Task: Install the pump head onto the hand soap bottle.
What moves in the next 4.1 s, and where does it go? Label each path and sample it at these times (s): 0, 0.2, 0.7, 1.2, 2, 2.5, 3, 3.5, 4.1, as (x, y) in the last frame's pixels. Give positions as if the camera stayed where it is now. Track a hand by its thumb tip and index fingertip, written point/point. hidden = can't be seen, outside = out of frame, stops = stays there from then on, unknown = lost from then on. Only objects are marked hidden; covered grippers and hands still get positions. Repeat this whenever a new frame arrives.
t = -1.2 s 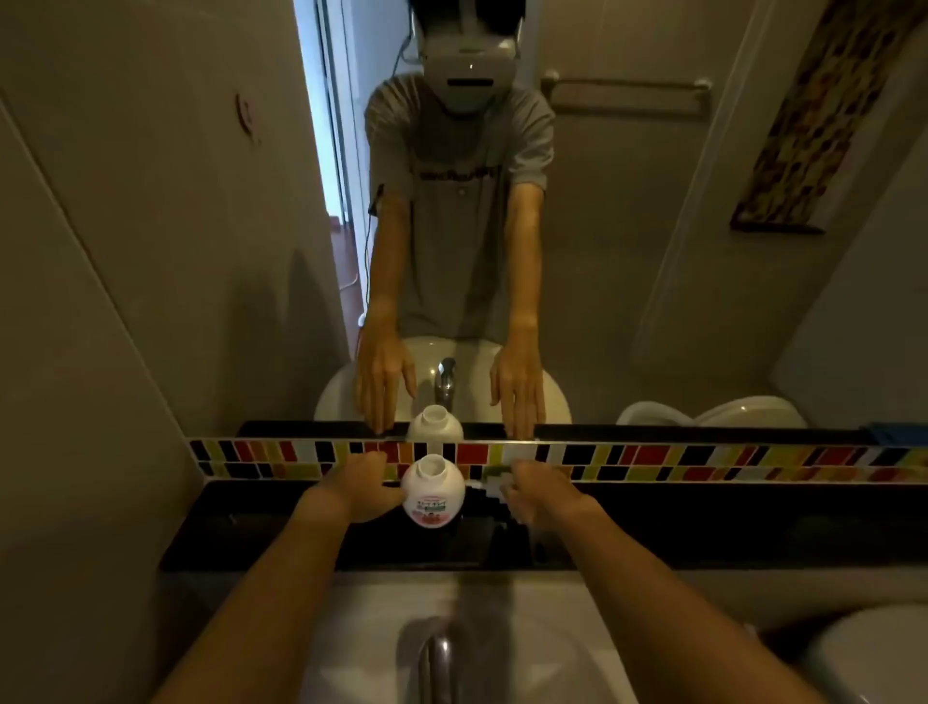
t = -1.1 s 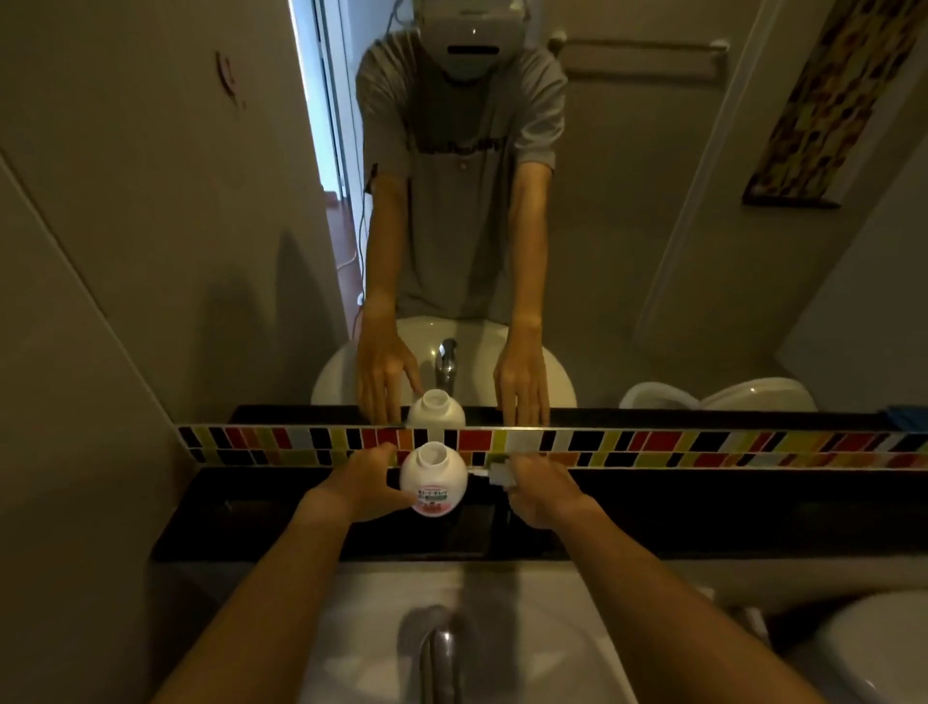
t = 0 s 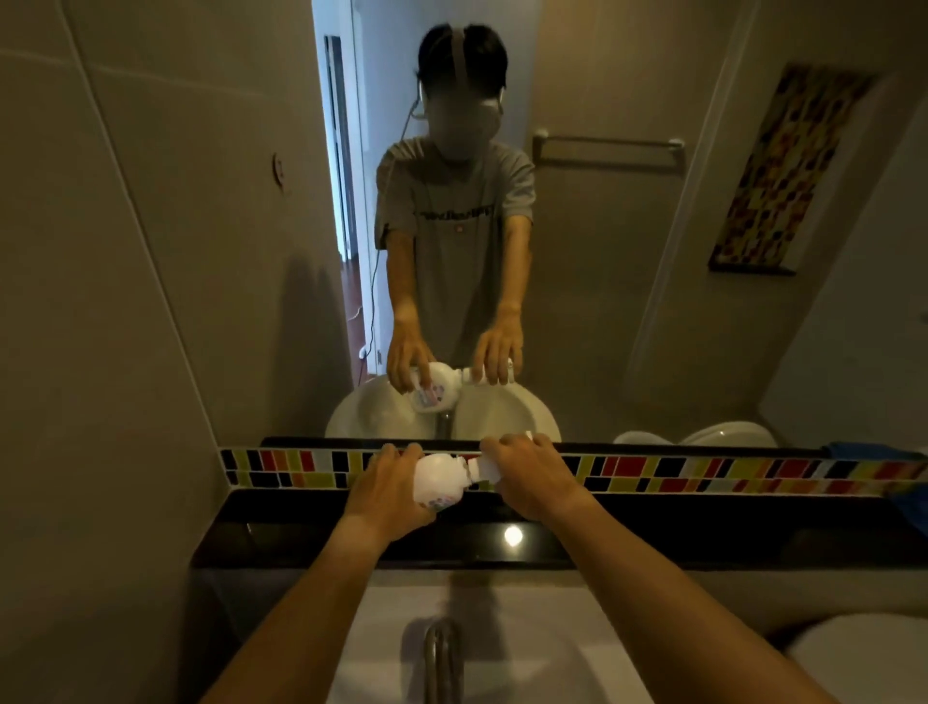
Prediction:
white hand soap bottle: (436, 480) (450, 477) (463, 470) (444, 445) (471, 455) (469, 457) (470, 450) (472, 451) (487, 458)
white pump head: (489, 467) (481, 467) (487, 401) (477, 379) (508, 381) (517, 382) (503, 374) (501, 373) (511, 370)
left hand: (438, 514)/(423, 457) (456, 509)/(441, 451) (487, 488)/(457, 445) (472, 446)/(439, 426) (483, 441)/(477, 439) (465, 435)/(474, 444) (467, 427)/(473, 437) (497, 451)/(470, 431) (496, 459)/(488, 433)
right hand: (496, 480)/(484, 450) (489, 480)/(477, 448) (485, 443)/(478, 419) (482, 410)/(473, 418) (478, 393)/(476, 407) (480, 395)/(478, 401) (481, 391)/(471, 402) (482, 390)/(473, 393) (525, 327)/(489, 338)

